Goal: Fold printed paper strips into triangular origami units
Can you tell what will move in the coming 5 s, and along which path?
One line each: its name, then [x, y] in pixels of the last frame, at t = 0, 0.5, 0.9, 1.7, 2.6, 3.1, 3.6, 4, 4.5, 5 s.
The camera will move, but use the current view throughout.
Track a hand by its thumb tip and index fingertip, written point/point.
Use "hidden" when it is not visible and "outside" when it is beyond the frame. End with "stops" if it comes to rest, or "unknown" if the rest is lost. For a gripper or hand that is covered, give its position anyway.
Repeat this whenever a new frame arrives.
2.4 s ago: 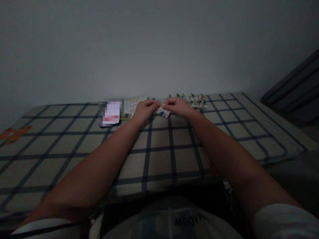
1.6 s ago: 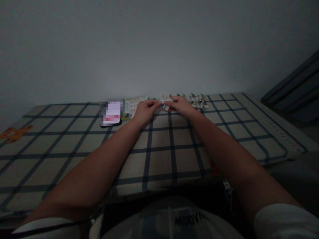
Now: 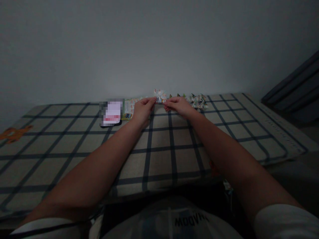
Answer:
small folded printed paper: [160, 96] [161, 97] [161, 97] [158, 101] [161, 96] [159, 105] [161, 103] [163, 104] [162, 103] [165, 107]
right hand: [161, 103]/[164, 106] [162, 102]/[168, 104] [160, 101]/[166, 107] [160, 104]/[165, 110] [164, 96]/[165, 96] [163, 107]/[161, 104] [162, 107]/[163, 107] [162, 102]/[165, 106] [161, 102]/[166, 107] [162, 103]/[167, 98]

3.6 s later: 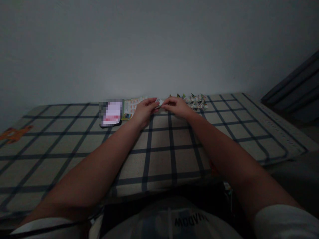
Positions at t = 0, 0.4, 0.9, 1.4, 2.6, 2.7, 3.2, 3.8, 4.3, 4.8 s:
left hand: [160, 103]/[157, 100] [164, 103]/[162, 100] [162, 104]/[160, 102] [163, 108]/[161, 108] [161, 102]/[158, 105] [160, 101]/[158, 104] [161, 102]/[159, 105] [161, 102]/[159, 106] [161, 103]/[160, 107] [164, 107]/[164, 111]
right hand: [161, 107]/[163, 107] [161, 103]/[165, 106] [161, 102]/[166, 108] [161, 103]/[167, 98] [161, 101]/[164, 106] [162, 103]/[164, 107] [163, 103]/[165, 107] [161, 105]/[165, 110] [162, 106]/[167, 110] [161, 102]/[164, 105]

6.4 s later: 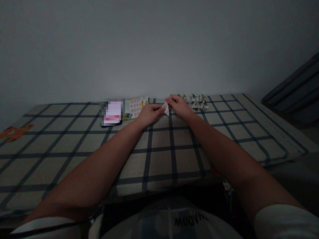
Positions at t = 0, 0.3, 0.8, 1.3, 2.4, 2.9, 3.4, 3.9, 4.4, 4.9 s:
small folded printed paper: [166, 109] [164, 106] [163, 104] [161, 105] [160, 100] [158, 98] [160, 99] [161, 101] [161, 103] [162, 105]
left hand: [167, 108]/[167, 112] [164, 104]/[163, 108] [162, 102]/[161, 104] [163, 103]/[160, 107] [163, 103]/[160, 109] [160, 101]/[158, 108] [159, 99]/[160, 109] [162, 102]/[161, 103] [164, 103]/[163, 102] [163, 102]/[164, 99]
right hand: [163, 97]/[169, 105] [160, 101]/[165, 105] [161, 102]/[164, 105] [160, 108]/[164, 111] [160, 104]/[166, 109] [162, 104]/[166, 111] [162, 101]/[168, 108] [163, 104]/[168, 110] [159, 109]/[165, 110] [161, 106]/[159, 104]

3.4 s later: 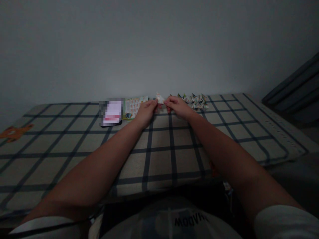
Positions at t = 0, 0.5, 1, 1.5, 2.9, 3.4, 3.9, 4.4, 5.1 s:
small folded printed paper: [160, 99] [161, 101] [160, 103] [161, 105] [164, 104] [163, 102] [161, 103] [163, 104] [165, 105]
left hand: [159, 99]/[159, 109] [161, 102]/[161, 102] [164, 103]/[163, 102] [163, 101]/[164, 99] [163, 105]/[163, 97] [165, 106]/[159, 93] [165, 107]/[160, 93] [167, 108]/[164, 115] [167, 106]/[163, 115]
right hand: [162, 101]/[168, 107] [163, 104]/[168, 109] [159, 109]/[165, 110] [161, 106]/[159, 104] [165, 104]/[161, 100] [165, 104]/[161, 93] [162, 103]/[162, 102] [161, 100]/[167, 105] [160, 98]/[166, 108]

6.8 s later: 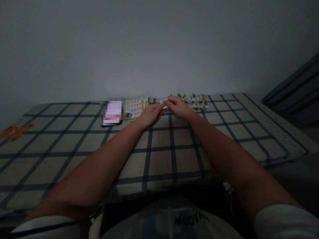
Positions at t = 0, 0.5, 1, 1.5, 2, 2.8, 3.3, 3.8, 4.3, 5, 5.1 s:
left hand: [165, 104]/[163, 113] [166, 107]/[163, 115] [168, 107]/[168, 115] [167, 106]/[167, 113] [163, 105]/[164, 111] [158, 99]/[159, 100] [159, 98]/[155, 100] [162, 105]/[160, 99] [164, 104]/[164, 103] [164, 104]/[162, 97] [163, 103]/[160, 96]
right hand: [162, 102]/[170, 107] [162, 103]/[171, 108] [161, 99]/[166, 106] [162, 99]/[167, 104] [162, 99]/[167, 104] [162, 99]/[162, 102] [166, 93]/[167, 95] [162, 99]/[163, 100] [164, 97]/[166, 100] [164, 93]/[167, 97] [163, 95]/[165, 99]

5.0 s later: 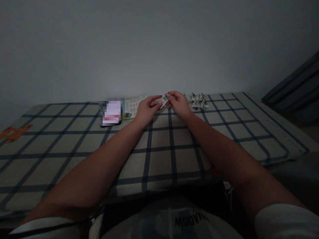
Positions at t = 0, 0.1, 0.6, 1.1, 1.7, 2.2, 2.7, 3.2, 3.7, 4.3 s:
small folded printed paper: [164, 100] [164, 100] [163, 99] [162, 99] [164, 100] [164, 103] [164, 101] [163, 104] [163, 108] [163, 107]
left hand: [164, 104]/[162, 97] [162, 103]/[160, 95] [166, 102]/[163, 106] [166, 102]/[163, 109] [168, 104]/[167, 109] [168, 105]/[166, 111] [166, 105]/[162, 114] [166, 108]/[166, 105] [162, 109]/[166, 106] [161, 108]/[163, 106]
right hand: [164, 92]/[166, 97] [162, 94]/[165, 99] [161, 98]/[167, 105] [163, 94]/[166, 102] [161, 100]/[165, 104] [163, 93]/[170, 104] [164, 92]/[169, 103] [161, 96]/[165, 102] [161, 102]/[159, 98] [164, 108]/[157, 98]

